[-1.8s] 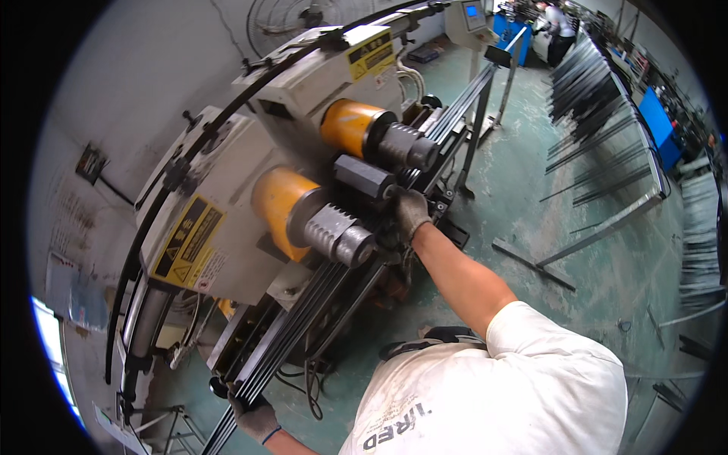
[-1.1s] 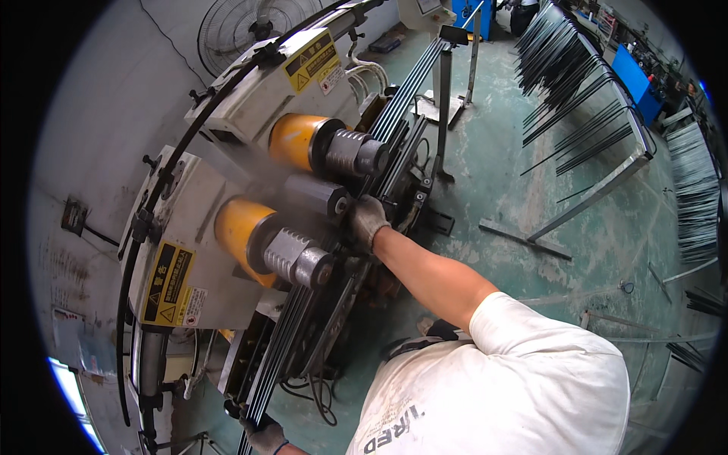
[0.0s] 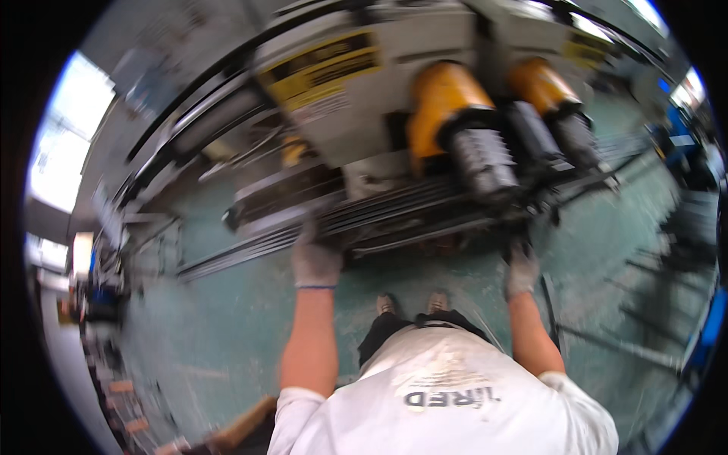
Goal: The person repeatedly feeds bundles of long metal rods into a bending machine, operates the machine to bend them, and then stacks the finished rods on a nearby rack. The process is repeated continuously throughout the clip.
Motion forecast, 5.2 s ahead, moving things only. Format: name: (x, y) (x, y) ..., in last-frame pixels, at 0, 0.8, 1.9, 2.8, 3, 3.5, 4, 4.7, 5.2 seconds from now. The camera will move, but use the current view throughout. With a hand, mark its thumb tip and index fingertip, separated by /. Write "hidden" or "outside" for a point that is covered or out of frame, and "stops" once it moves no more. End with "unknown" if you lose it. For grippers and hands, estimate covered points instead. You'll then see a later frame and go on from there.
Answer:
bundle of dark metal rods: (455, 196) (381, 211) (449, 226) (519, 171) (512, 164) (523, 166) (548, 178) (538, 184) (540, 182)
left hand: (305, 219)/(318, 208) (184, 272)/(185, 262) (310, 274)/(318, 273) (339, 213)/(347, 202) (321, 197)/(329, 186) (232, 175)/(241, 161) (250, 30)/(241, 9) outside outside
right hand: (515, 236)/(511, 235) (473, 312)/(471, 317) (480, 271)/(484, 277) (547, 187)/(541, 183) (543, 163)/(533, 159) (533, 149)/(523, 145) (543, 138)/(537, 134) (534, 137)/(535, 130) (534, 138)/(534, 130)

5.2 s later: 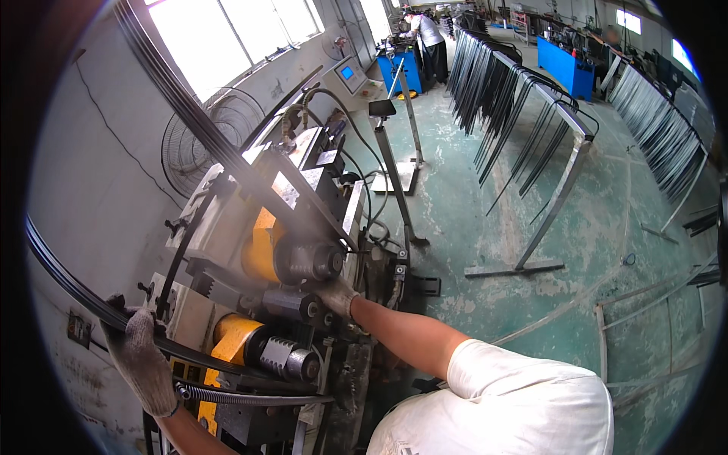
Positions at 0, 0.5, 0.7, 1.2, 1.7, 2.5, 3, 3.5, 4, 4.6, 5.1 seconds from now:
bundle of dark metal rods: (324, 318) (324, 319) (322, 320) (308, 325) (318, 324) (328, 330) (423, 446) outside hidden hidden hidden
left hand: (137, 312)/(127, 299) (137, 310)/(125, 297) (132, 307)/(119, 295) (127, 336)/(133, 334) (137, 343)/(142, 342) (143, 347)/(145, 335) unknown
right hand: (303, 288)/(301, 278) (302, 289)/(300, 279) (301, 288)/(299, 280) (314, 301)/(310, 300) (325, 301)/(314, 297) (341, 293)/(333, 286) (364, 351)/(357, 348) outside unknown

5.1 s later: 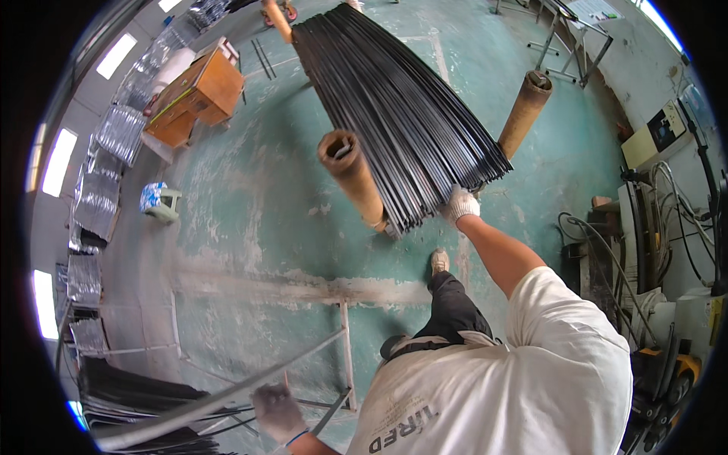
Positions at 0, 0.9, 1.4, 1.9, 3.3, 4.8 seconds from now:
bundle of dark metal rods: hidden hidden (408, 101) (407, 90) (560, 283) (663, 376)
left hand: (250, 395)/(254, 388) (345, 133)/(342, 131) (345, 137)/(343, 134) (423, 176)/(423, 173) (532, 135)/(531, 134) (678, 222)/(675, 232)
right hand: (438, 207)/(455, 193) (435, 196)/(442, 193) (444, 185)/(452, 182) (447, 164)/(452, 180) (567, 397)/(567, 401) (652, 416)/(653, 412)

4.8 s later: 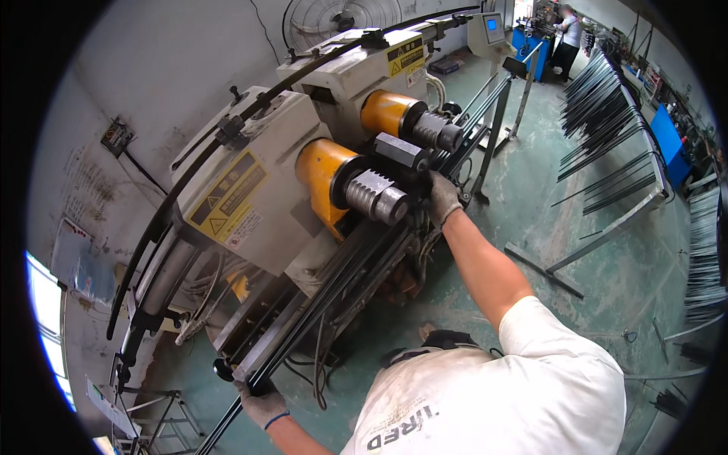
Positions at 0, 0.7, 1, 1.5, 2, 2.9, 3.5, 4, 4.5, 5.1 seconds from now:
bundle of dark metal rods: (381, 233) (389, 219) (389, 221) (387, 227) (396, 216) (378, 237) (344, 269) (326, 291) (339, 280) (390, 248)
left hand: (233, 381)/(244, 374) (246, 362)/(249, 353) (238, 356)/(240, 345) (260, 332)/(264, 320) (248, 357)/(250, 347) (262, 334)/(266, 324) (226, 393)/(227, 382) (199, 424)/(201, 410) (188, 420)/(200, 406) (189, 437)/(198, 419)
right hand: (421, 171)/(413, 172) (416, 173)/(407, 174) (409, 180)/(408, 179) (419, 172)/(413, 178) (429, 171)/(421, 172) (435, 179)/(428, 181) (462, 222)/(459, 224) (458, 273)/(457, 279) (457, 291)/(457, 296) (448, 300)/(455, 302)

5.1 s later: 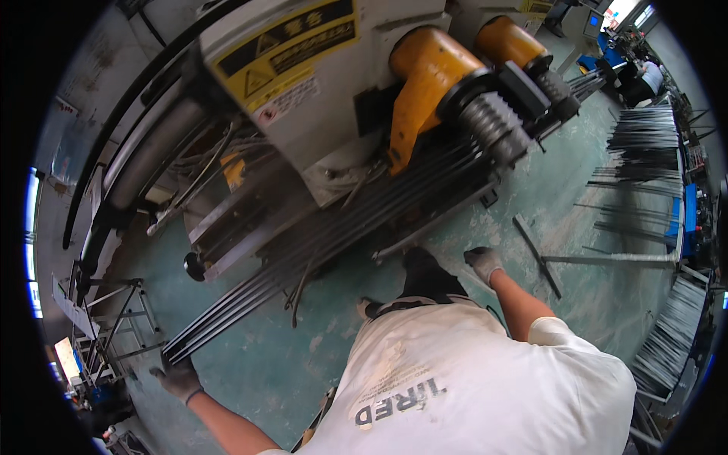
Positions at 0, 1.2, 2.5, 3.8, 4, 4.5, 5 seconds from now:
bundle of dark metal rods: (421, 176) (492, 132) (536, 131) (533, 134) (532, 133) (531, 132) (510, 126)
left hand: (151, 368)/(161, 343) (269, 279)/(282, 253) unknown
right hand: (466, 253)/(469, 257) (530, 130)/(519, 125) (507, 93)/(502, 88) (514, 94)/(506, 84) (511, 93)/(505, 83) (503, 91)/(497, 81) (478, 108)/(473, 105)

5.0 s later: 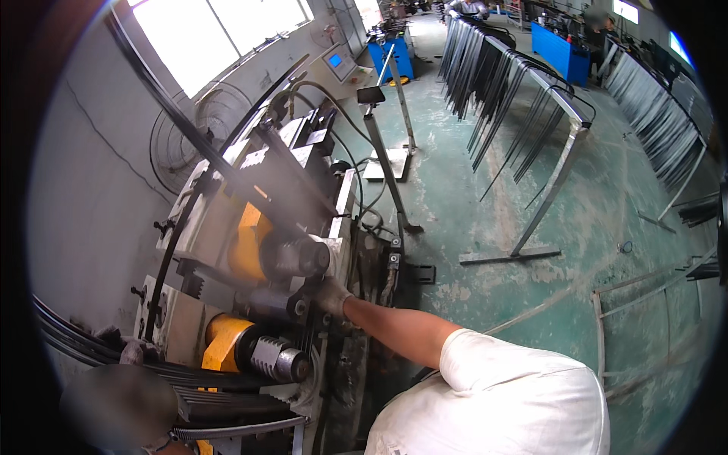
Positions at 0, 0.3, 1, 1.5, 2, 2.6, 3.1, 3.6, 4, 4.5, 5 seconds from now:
bundle of dark metal rods: (305, 318) (296, 328) (308, 328) (340, 366) outside hidden hidden hidden hidden hidden hidden
left hand: (127, 345)/(114, 327) (124, 359)/(129, 353) (143, 377)/(139, 351) (206, 454)/(182, 444) unknown
right hand: (304, 294)/(302, 292) (306, 301)/(301, 298) (322, 300)/(307, 294) (342, 280)/(331, 290) outside unknown

